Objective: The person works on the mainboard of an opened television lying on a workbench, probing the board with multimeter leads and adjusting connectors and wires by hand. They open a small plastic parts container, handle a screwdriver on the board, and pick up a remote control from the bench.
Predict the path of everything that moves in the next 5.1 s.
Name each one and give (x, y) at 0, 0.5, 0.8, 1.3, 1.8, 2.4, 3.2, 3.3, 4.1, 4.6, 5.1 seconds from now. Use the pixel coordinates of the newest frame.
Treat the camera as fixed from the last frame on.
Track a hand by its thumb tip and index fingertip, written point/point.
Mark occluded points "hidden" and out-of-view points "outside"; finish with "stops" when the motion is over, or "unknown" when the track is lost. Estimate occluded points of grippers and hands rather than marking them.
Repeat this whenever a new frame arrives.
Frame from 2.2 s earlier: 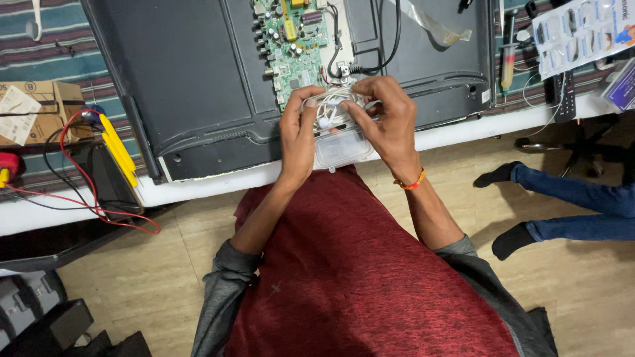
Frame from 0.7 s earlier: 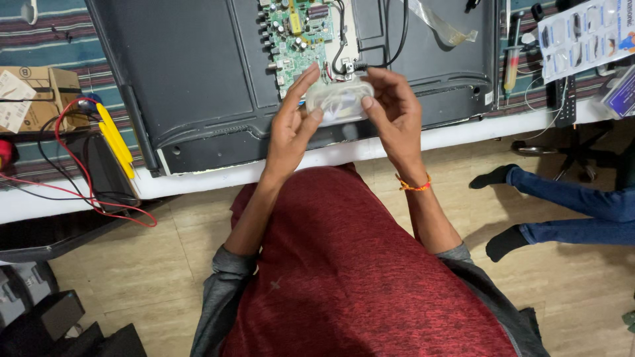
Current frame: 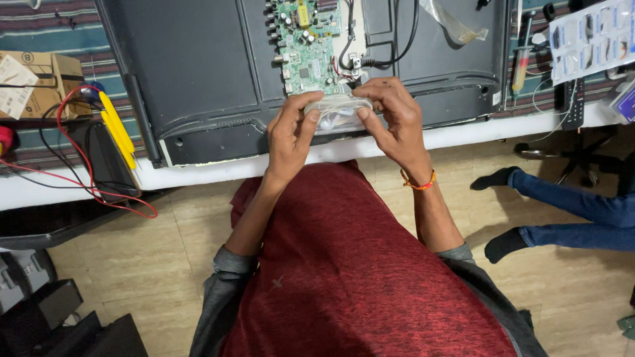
clear plastic case with white earphones: (338, 112) (340, 126) (348, 141) (373, 167) (424, 217) (413, 253) (421, 219) (423, 220) (339, 216) (338, 185) (338, 178)
pink-lined tool drawer: hidden hidden hidden hidden (299, 169) (299, 169) (293, 169) (292, 170) (299, 219) (305, 238) (305, 233)
left hand: (315, 112)/(315, 93) (319, 135)/(320, 106) (327, 150)/(328, 132) (358, 180)/(354, 151) (409, 227)/(405, 208) (399, 250)/(398, 243) (272, 179)/(263, 163) (272, 174)/(267, 162) (293, 249)/(271, 257) (297, 276)/(276, 282) (297, 277)/(276, 283)
right hand: (359, 108)/(359, 91) (366, 126)/(374, 104) (364, 150)/(371, 129) (395, 170)/(392, 148) (444, 222)/(441, 204) (445, 248)/(430, 241) (440, 224)/(441, 208) (442, 223)/(443, 207) (346, 208)/(343, 199) (339, 180)/(333, 180) (338, 163)/(333, 161)

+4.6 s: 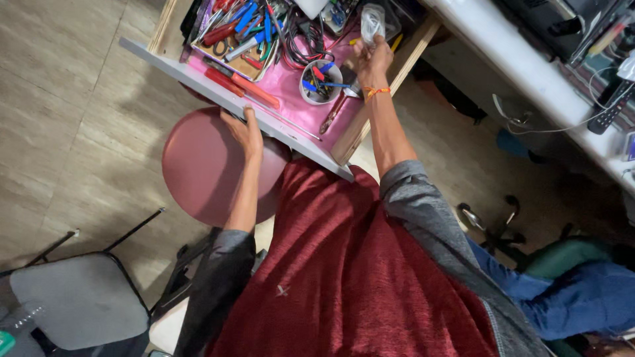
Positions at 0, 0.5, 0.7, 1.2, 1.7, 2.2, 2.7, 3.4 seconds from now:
pink-lined tool drawer: (283, 74) (286, 71) (287, 69) (287, 69) (288, 70) (287, 69) (289, 64) (313, 9)
left hand: (247, 94)/(215, 89) (247, 97)/(215, 92) (247, 98)/(217, 94) (248, 98)/(218, 94) (249, 98)/(220, 95) (249, 97)/(220, 93) (250, 92)/(221, 90) (282, 20)/(246, 24)
right hand: (381, 14)/(370, 15) outside (389, 7)/(381, 17) outside/(420, 2) outside unknown

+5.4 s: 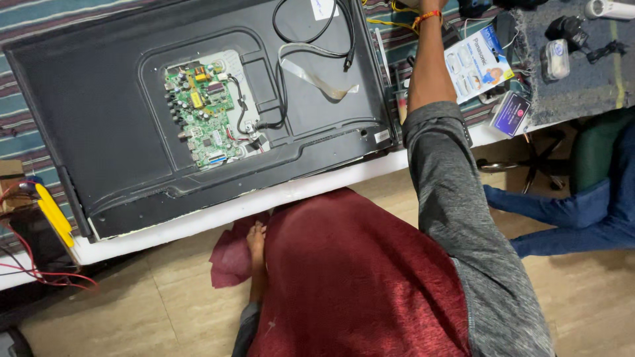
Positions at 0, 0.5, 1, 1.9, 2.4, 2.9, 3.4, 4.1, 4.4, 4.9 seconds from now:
black HDMI cable: hidden hidden hidden hidden (149, 139) (188, 112) (197, 171) (175, 159) (188, 161) (195, 165)
left hand: (258, 204)/(264, 207) (249, 210)/(253, 209) (261, 208)/(262, 206) (272, 195)/(267, 191) (165, 127)/(146, 122) (157, 124)/(166, 115) (182, 176)/(182, 158) (177, 163)/(173, 152) (176, 169)/(180, 154) (190, 176)/(190, 160)

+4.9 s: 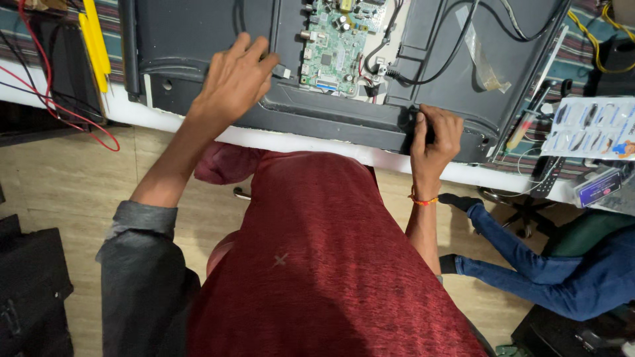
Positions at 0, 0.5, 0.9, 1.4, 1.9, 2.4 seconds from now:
black HDMI cable: (277, 70) (288, 51) (292, 51) (293, 51) (283, 50) (261, 43)
left hand: (265, 79)/(273, 61) (281, 58)/(282, 42) (282, 57)/(288, 41) (273, 59)/(290, 41) (273, 57)/(287, 40) (252, 71)/(237, 51)
right hand: (423, 115)/(423, 110) (420, 114)/(421, 110) (416, 114)/(416, 108) (407, 111)/(409, 110) (407, 109)/(410, 108) (410, 112)/(415, 105)

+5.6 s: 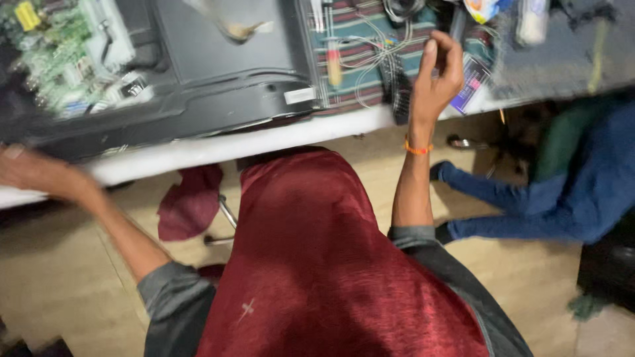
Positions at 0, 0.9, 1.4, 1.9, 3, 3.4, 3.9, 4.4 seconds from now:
slim black remote control: (455, 28) (236, 109) (127, 210) (102, 238) (185, 211) (179, 208) stops
right hand: (432, 47)/(432, 41) (216, 102)/(207, 100) (112, 209)/(98, 208) (96, 242)/(89, 230) (168, 181)/(175, 189) (161, 179)/(169, 185) stops

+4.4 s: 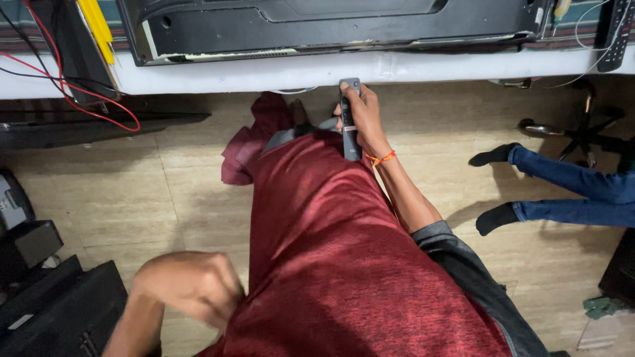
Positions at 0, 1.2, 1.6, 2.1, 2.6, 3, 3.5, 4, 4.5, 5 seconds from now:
slim black remote control: (350, 119) (351, 113) (349, 111) (341, 110) (339, 104) (336, 82) (84, 61) outside (18, 41) (18, 41)
left hand: (224, 334)/(220, 321) (221, 319)/(219, 313) (226, 310)/(220, 292) (184, 333)/(211, 309) (274, 165)/(273, 155) (327, 108)/(326, 95) (82, 56)/(85, 52) (10, 36)/outside (103, 26)/(46, 10) outside
right hand: (344, 84)/(344, 95) (348, 80)/(346, 87) (345, 78)/(342, 85) (336, 81)/(334, 86) (346, 79)/(337, 78) (356, 66)/(338, 55) (366, 69)/(356, 67) (386, 82)/(377, 80) (428, 73)/(419, 69) outside

